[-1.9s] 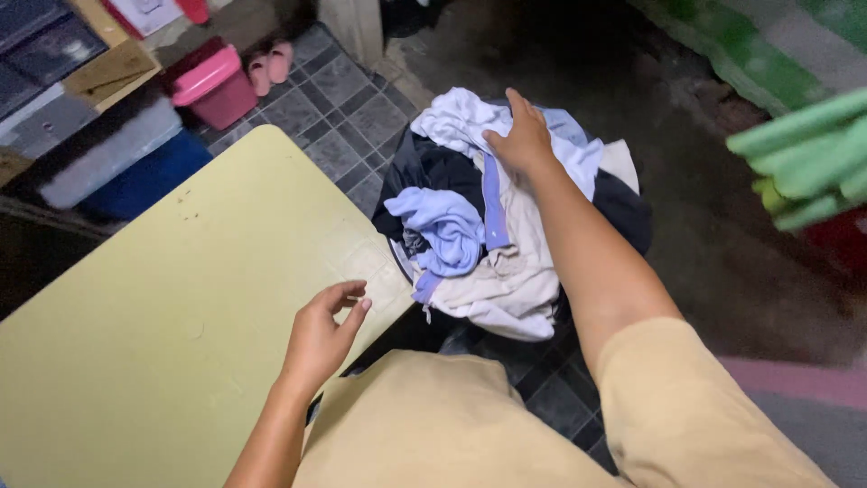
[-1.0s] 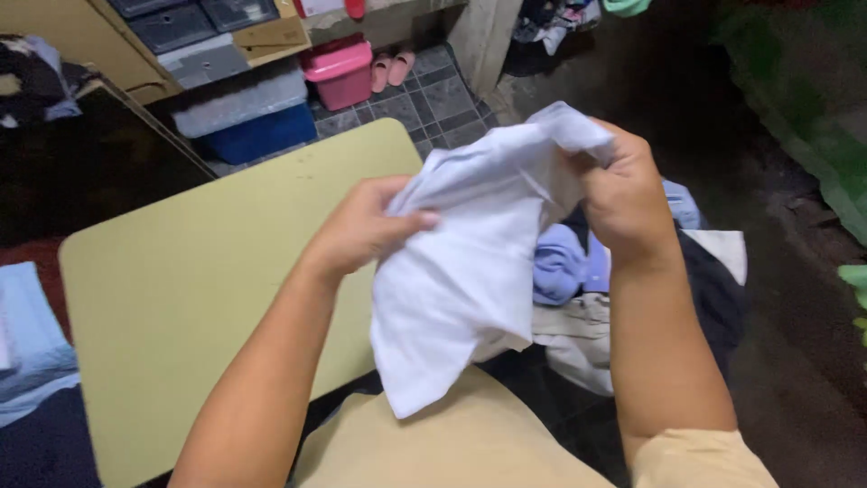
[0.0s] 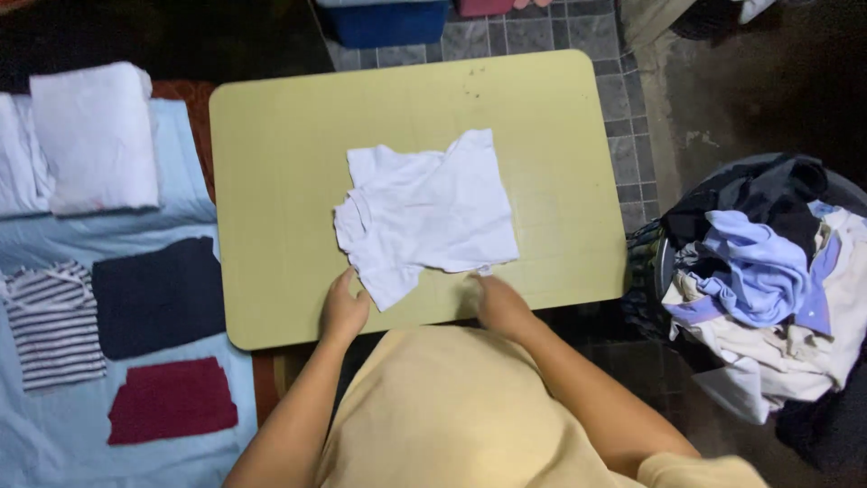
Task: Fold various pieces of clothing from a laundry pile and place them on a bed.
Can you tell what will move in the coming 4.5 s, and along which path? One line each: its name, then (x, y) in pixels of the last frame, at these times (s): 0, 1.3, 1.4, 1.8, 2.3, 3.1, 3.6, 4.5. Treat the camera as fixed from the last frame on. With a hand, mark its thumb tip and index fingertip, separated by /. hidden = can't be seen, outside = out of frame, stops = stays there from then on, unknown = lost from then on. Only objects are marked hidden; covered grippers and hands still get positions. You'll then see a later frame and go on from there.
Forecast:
small white T-shirt: (428, 214) (428, 214) (428, 214) (406, 208) (413, 231) (413, 202) (410, 212) (404, 207)
left hand: (364, 291)/(347, 269) (343, 199)/(293, 188) (359, 254)/(311, 257) (370, 291)/(362, 292) (364, 320)/(352, 307) (355, 226)/(334, 209) (349, 279)/(336, 278) (353, 223)/(352, 197)
right hand: (474, 301)/(471, 276) (498, 175)/(515, 149) (494, 233)/(507, 201) (485, 258)/(494, 262) (507, 275)/(516, 260) (492, 210)/(494, 204) (495, 235)/(499, 235) (460, 208)/(458, 193)

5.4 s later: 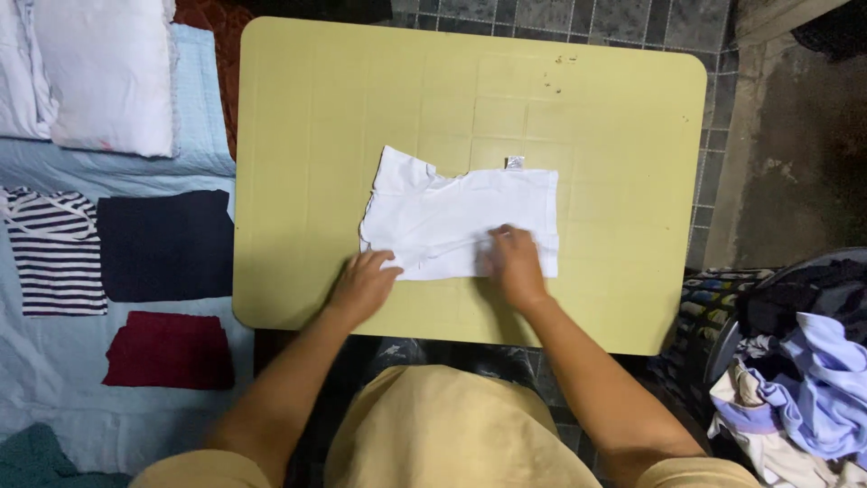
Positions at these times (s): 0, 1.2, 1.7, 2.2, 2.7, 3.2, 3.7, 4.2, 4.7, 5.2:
small white T-shirt: (461, 222) (442, 238) (452, 250) (452, 254) (450, 250) (448, 251) (462, 251) (461, 247) (463, 258) (416, 261)
left hand: (391, 281)/(399, 273) (360, 239)/(357, 220) (362, 264)/(371, 257) (398, 309)/(395, 268) (384, 245)/(378, 238) (429, 259)/(418, 226) (408, 246)/(408, 214) (422, 242)/(406, 203) (363, 264)/(348, 242) (375, 245)/(383, 255)
right hand: (488, 257)/(491, 234) (540, 237)/(532, 229) (531, 276)/(523, 262) (532, 282)/(526, 267) (527, 266)/(528, 265) (520, 259)/(537, 257) (414, 246)/(416, 214) (533, 242)/(562, 222) (540, 262)/(555, 264) (364, 296)/(369, 274)

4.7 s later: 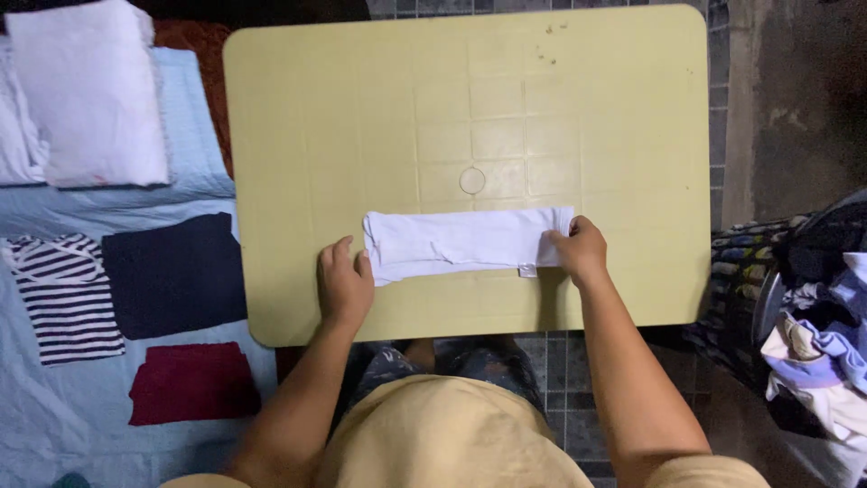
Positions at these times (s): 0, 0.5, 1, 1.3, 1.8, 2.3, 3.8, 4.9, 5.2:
small white T-shirt: (469, 243) (421, 248) (415, 250) (416, 248) (420, 247) (419, 249) (412, 270) (537, 337) (550, 334)
left hand: (370, 257)/(352, 237) (380, 237)/(389, 247) (383, 235)/(377, 247) (378, 230)/(366, 238) (389, 229)/(370, 234) (394, 235)/(369, 238) (358, 249)/(413, 250) (526, 328)/(540, 287) (534, 326)/(546, 290)
right hand: (547, 235)/(563, 235) (374, 286)/(376, 265) (443, 220)/(440, 216) (438, 223)/(453, 220) (447, 282)/(457, 245) (457, 273)/(469, 253) (420, 322)/(416, 294) (553, 316)/(560, 303) (561, 305)/(581, 295)

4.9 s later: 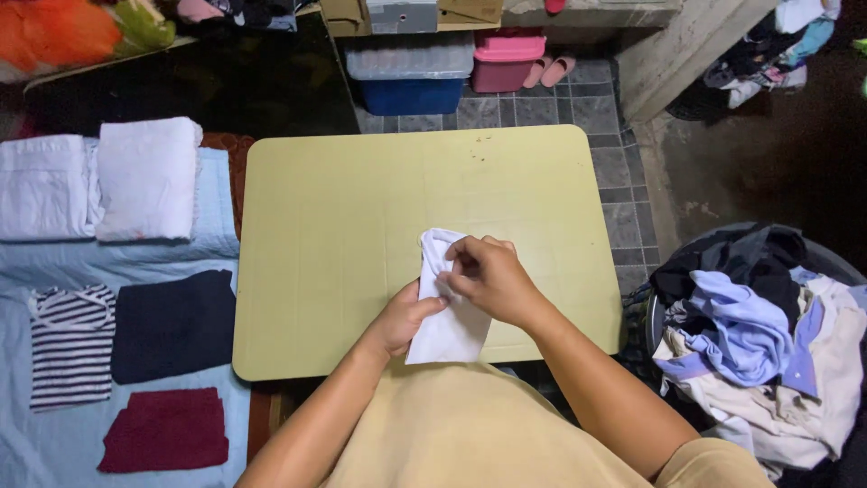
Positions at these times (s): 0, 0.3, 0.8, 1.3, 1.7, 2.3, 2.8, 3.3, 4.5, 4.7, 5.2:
small white T-shirt: (447, 301) (455, 300) (479, 294) (472, 286) (404, 313) (232, 348) (86, 254) (7, 189) (240, 131) (250, 182) (250, 182)
left hand: (444, 302)/(457, 277) (450, 301)/(462, 280) (464, 266)/(488, 272) (461, 273)/(480, 260) (393, 312)/(402, 296) (189, 356)/(200, 343) (24, 268)/(26, 245) outside (184, 329)/(198, 302) (194, 339)/(205, 316) (293, 302)/(302, 282)
right hand: (445, 269)/(452, 263) (454, 266)/(465, 257) (485, 269)/(504, 239) (497, 263)/(503, 238) (411, 276)/(418, 269) (305, 290)/(308, 292) (238, 313)/(240, 309) (266, 315)/(273, 315) (238, 149)/(272, 125) (320, 230)/(346, 207) (408, 355)/(415, 339)

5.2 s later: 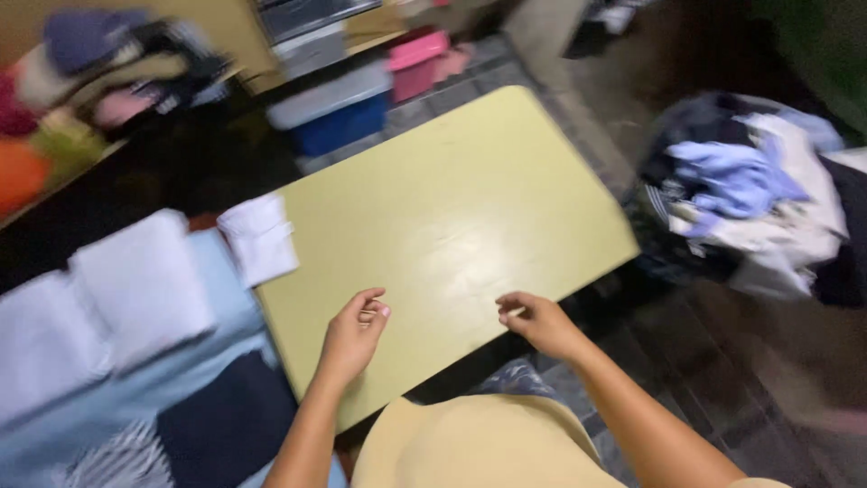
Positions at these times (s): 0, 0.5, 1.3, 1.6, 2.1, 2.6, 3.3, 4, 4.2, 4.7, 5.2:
small lavender-blue T-shirt: (729, 179) (729, 179) (729, 179) (733, 192) (752, 198) (657, 213) (591, 214) (494, 228) (473, 195) (460, 264) (459, 273)
left hand: (386, 310)/(382, 292) (602, 250)/(594, 239) (697, 235)/(685, 224) (701, 235)/(689, 224) (805, 221)/(794, 128) (674, 193)/(672, 181) (600, 202)/(598, 180) (438, 211)/(431, 195) (407, 196)/(395, 188) (444, 347)/(444, 334) (448, 360)/(436, 341)
right hand: (502, 317)/(499, 304) (777, 255)/(773, 242) (843, 214)/(857, 196) (771, 194)/(794, 169) (807, 218)/(815, 197) (724, 244)/(714, 230) (631, 241)/(600, 204) (587, 189)/(582, 181) (580, 159)/(579, 152) (555, 281)/(554, 277) (559, 302)/(553, 293)

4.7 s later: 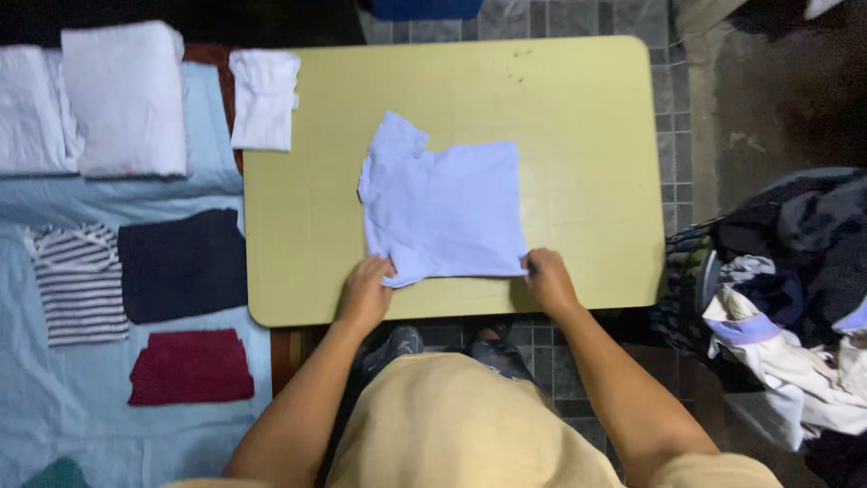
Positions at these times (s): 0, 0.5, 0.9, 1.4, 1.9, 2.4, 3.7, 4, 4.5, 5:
small lavender-blue T-shirt: (442, 210) (440, 217) (439, 218) (436, 198) (438, 199) (436, 202) (442, 192) (438, 195) stops
left hand: (385, 285)/(388, 274) (389, 297)/(384, 275) (396, 296)/(386, 289) (383, 221)/(369, 204) (370, 250)/(360, 241) (370, 222)/(360, 205) (392, 209)/(390, 199) (370, 241)/(372, 237) (369, 191)/(353, 170) (371, 171)/(368, 166)
right hand: (526, 271)/(527, 267) (522, 292)/(520, 281) (519, 293)/(516, 282) (511, 212)/(519, 199) (515, 232)/(523, 229) (443, 210)/(444, 198) (416, 228)/(416, 215) (426, 232)/(419, 221) (501, 170)/(497, 149) (505, 169)/(505, 163)

